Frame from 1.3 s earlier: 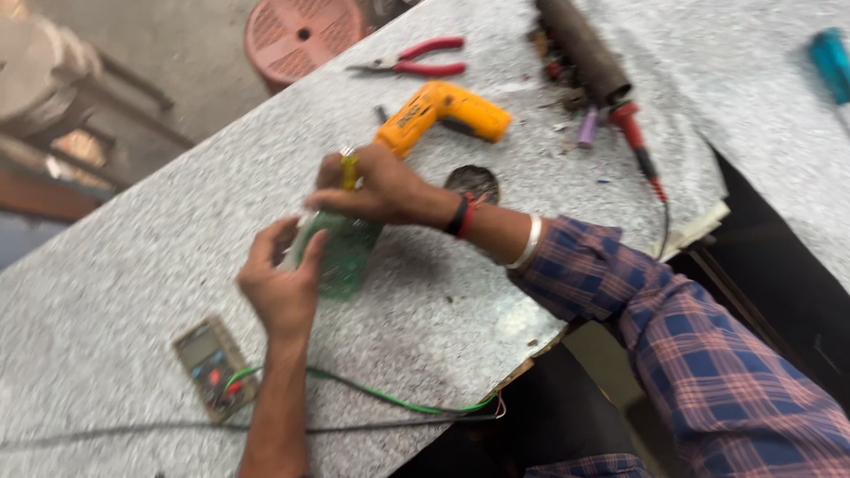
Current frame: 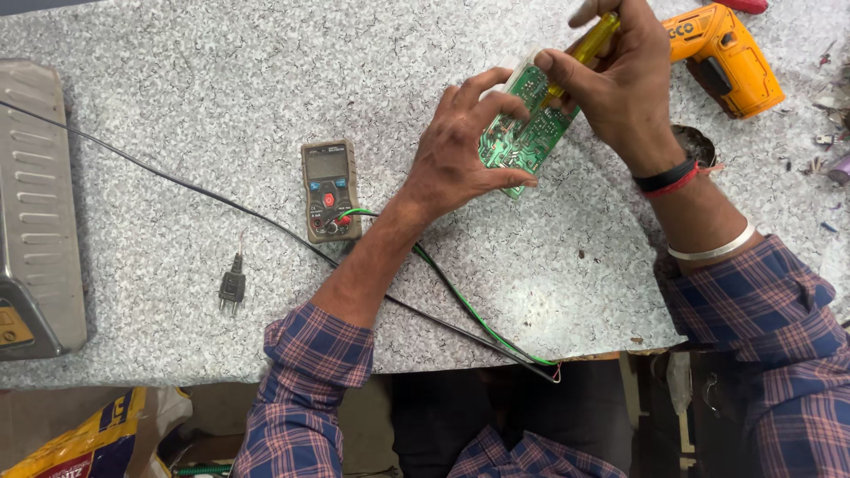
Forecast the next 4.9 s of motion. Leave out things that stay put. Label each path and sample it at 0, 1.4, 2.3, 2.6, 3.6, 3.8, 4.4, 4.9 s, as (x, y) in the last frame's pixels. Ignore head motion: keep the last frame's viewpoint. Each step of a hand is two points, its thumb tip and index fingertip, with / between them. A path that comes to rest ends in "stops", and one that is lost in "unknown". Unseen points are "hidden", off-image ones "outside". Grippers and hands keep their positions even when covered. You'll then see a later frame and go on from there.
small yellow-handled screwdriver: (571, 66) (569, 81) (570, 83) (570, 81) (575, 80) (566, 84) stops
left hand: (534, 189)/(519, 117) (521, 164)/(517, 122) (523, 166)/(520, 131) (524, 166)/(522, 127) (524, 166)/(525, 126) (523, 168)/(520, 134) stops
right hand: (547, 56)/(583, 27) (546, 59)/(593, 52) (545, 60)/(596, 52) (546, 56)/(598, 54) (550, 54)/(604, 53) (541, 59)/(594, 58) stops

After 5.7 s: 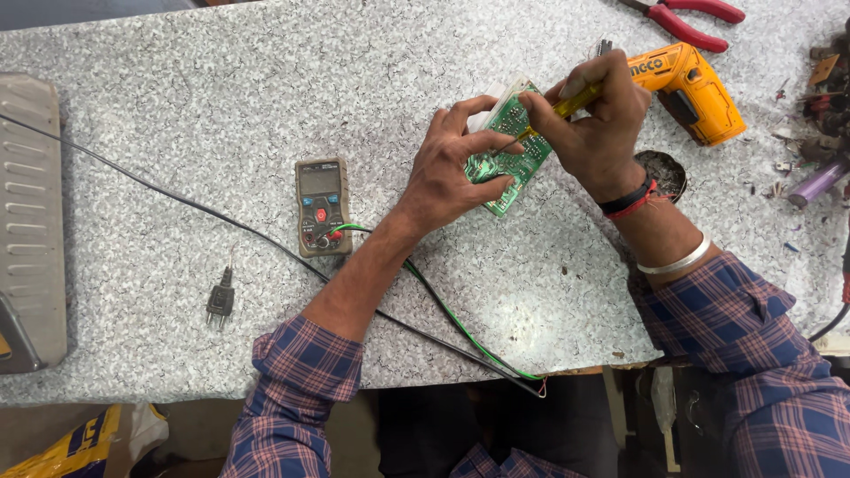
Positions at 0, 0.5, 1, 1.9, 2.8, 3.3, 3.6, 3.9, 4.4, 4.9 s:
circuit board with aluminium heatsink: (510, 151) (508, 151) (507, 150) (509, 175) (482, 169) (486, 157) (493, 113) (498, 125) (504, 124) (524, 159)
small yellow-handled screwdriver: (549, 117) (549, 118) (546, 123) (548, 122) (532, 112) (541, 120) (610, 65) (574, 90) (585, 82) (565, 86)
left hand: (510, 188)/(516, 153) (509, 187)/(518, 150) (505, 188)/(515, 159) (496, 155)/(485, 146) (475, 123)/(437, 105) (444, 105)/(435, 100) (449, 112)/(416, 61) (465, 117)/(440, 61) (476, 120)/(468, 89) (480, 160)/(493, 150)
right hand: (524, 92)/(574, 89) (525, 93)/(572, 88) (526, 94)/(568, 93) (515, 121)/(517, 110) (490, 140)/(509, 114) (498, 131)/(518, 117) (553, 67)/(570, 56) (523, 94)/(541, 91) (536, 84)/(542, 90) (520, 107)/(531, 79)

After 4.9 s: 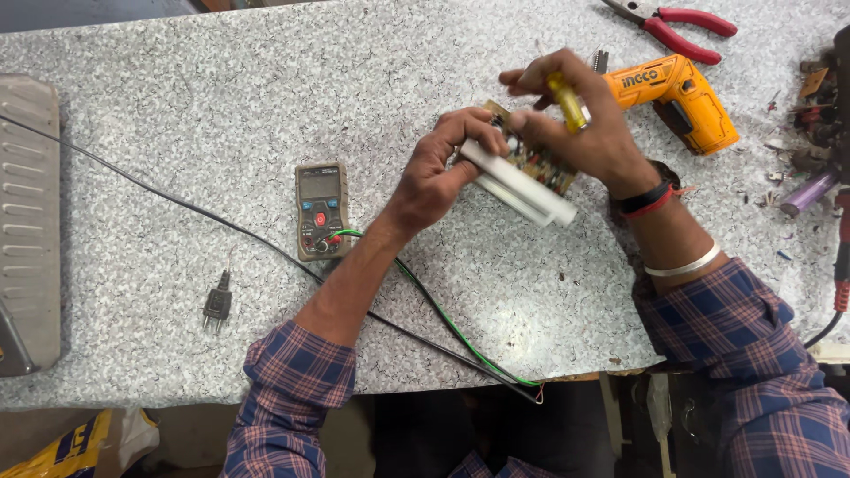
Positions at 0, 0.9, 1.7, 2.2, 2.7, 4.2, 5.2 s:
circuit board with aluminium heatsink: (522, 166) (490, 180) (488, 191) (490, 191) (489, 169) stops
small yellow-handled screwdriver: (563, 96) (557, 112) (546, 129) (547, 129) (571, 98) (567, 98) (550, 113)
left hand: (479, 167)/(492, 157) (485, 154)/(482, 98) (484, 151)/(462, 118) (471, 168)/(478, 149) (475, 148)/(480, 118) (448, 112)/(437, 78) (449, 113)/(437, 83)
right hand: (518, 115)/(529, 88) (505, 131)/(529, 123) (504, 149)/(530, 141) (513, 146)/(535, 139) (525, 103)/(547, 99) (517, 101)/(548, 94) (500, 128)/(519, 113)

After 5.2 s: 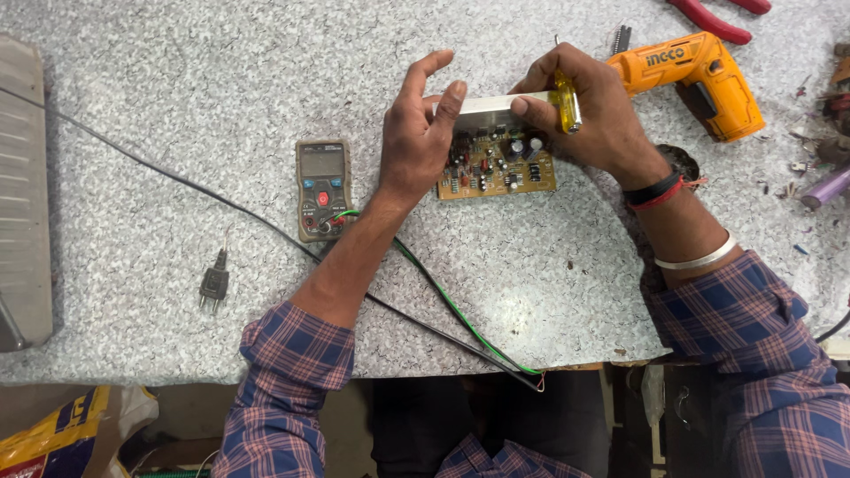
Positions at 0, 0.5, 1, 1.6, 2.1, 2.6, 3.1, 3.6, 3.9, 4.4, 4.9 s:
circuit board with aluminium heatsink: (497, 150) (498, 152) (497, 152) (528, 105) (503, 181) (511, 201) (520, 203) (518, 200) (520, 204) (509, 185) (519, 169)
small yellow-handled screwdriver: (566, 93) (565, 95) (559, 103) (654, 61) (577, 79) (569, 107) (579, 106) (574, 103) (574, 104) (574, 95) (547, 109)
left hand: (459, 90)/(446, 57) (468, 95)/(450, 59) (465, 93)/(451, 61) (470, 108)/(484, 104) (486, 122)/(481, 148) (505, 156)/(480, 170) (501, 161)/(487, 173) (496, 157)/(495, 169) (495, 151)/(497, 167) (481, 133)/(480, 153) (497, 157)/(500, 145)
right hand: (512, 108)/(532, 92) (511, 110)/(532, 91) (512, 129)/(524, 101) (619, 36)/(593, 28) (551, 99)/(528, 77) (525, 143)/(512, 122) (534, 148)/(520, 119) (530, 137)/(517, 119) (527, 135)/(516, 120) (534, 107)/(510, 103) (531, 93)/(487, 118)

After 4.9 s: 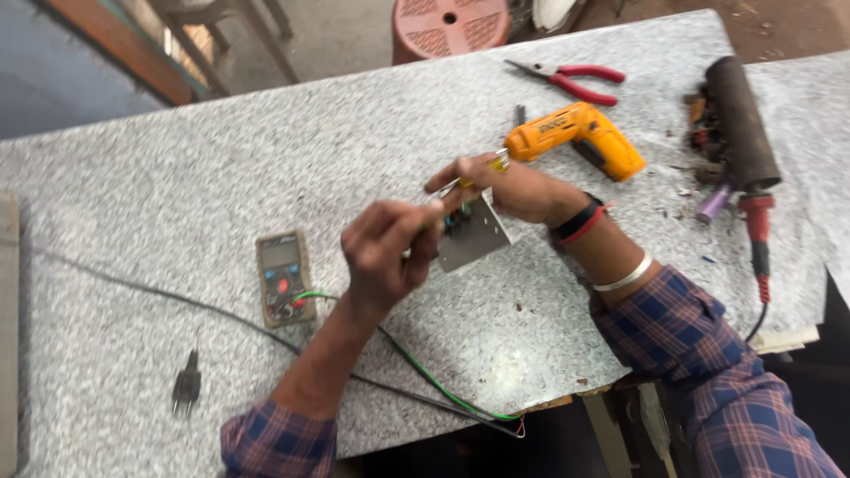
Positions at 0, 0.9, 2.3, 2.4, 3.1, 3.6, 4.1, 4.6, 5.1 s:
circuit board with aluminium heatsink: (460, 228) (408, 221) (420, 247) (421, 248) (433, 246) (437, 244) stops
small yellow-handled screwdriver: (475, 174) (461, 174) (470, 173) (471, 173) (477, 174) (480, 174) (486, 164) (488, 167) (496, 166)
left hand: (435, 223)/(434, 213) (370, 185)/(388, 164) (410, 209)/(409, 213) (410, 209)/(409, 215) (421, 209)/(421, 210) (425, 208)/(422, 213) (422, 198)/(420, 198) stops
right hand: (457, 164)/(428, 189) (423, 206)/(413, 181) (469, 145)/(423, 182) (467, 145)/(423, 182) (469, 139)/(425, 181) (463, 145)/(426, 178) (476, 130)/(432, 169) (442, 169)/(440, 169) (455, 170)/(444, 180)

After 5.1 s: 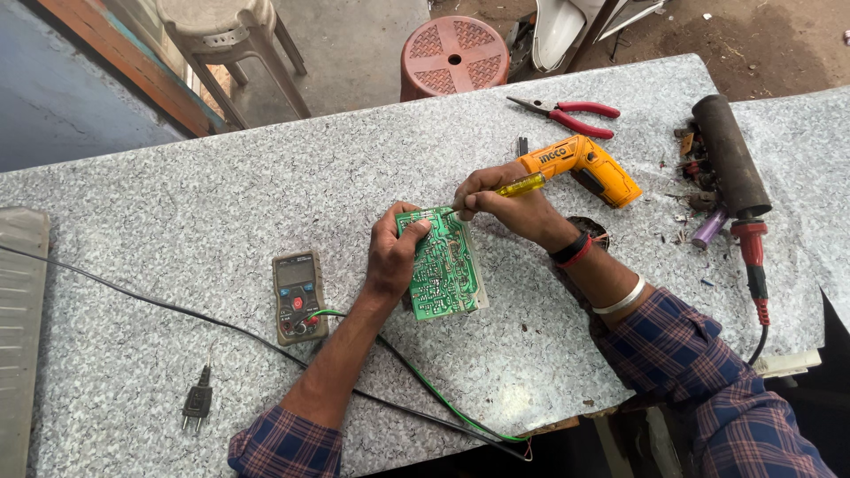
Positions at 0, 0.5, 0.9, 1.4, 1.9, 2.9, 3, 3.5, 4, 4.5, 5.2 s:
circuit board with aluminium heatsink: (441, 262) (431, 256) (431, 256) (430, 257) (434, 261) (436, 259) (436, 259) (437, 259) (436, 258) (426, 247) (429, 244)
left hand: (425, 221)/(425, 223) (423, 222)/(416, 208) (423, 221)/(417, 210) (421, 224)/(419, 213) (426, 230)/(424, 217) (426, 230)/(431, 202) (426, 231)/(431, 203) (427, 230)/(431, 206) (427, 229)/(430, 206) (414, 218)/(410, 194) (415, 215)/(412, 191)
right hand: (462, 196)/(452, 206) (455, 208)/(450, 208) (448, 218)/(447, 209) (455, 220)/(454, 211) (466, 202)/(467, 197) (467, 205)/(467, 201) (468, 211)/(470, 206) (463, 201)/(469, 197) (459, 211)/(458, 204) stops

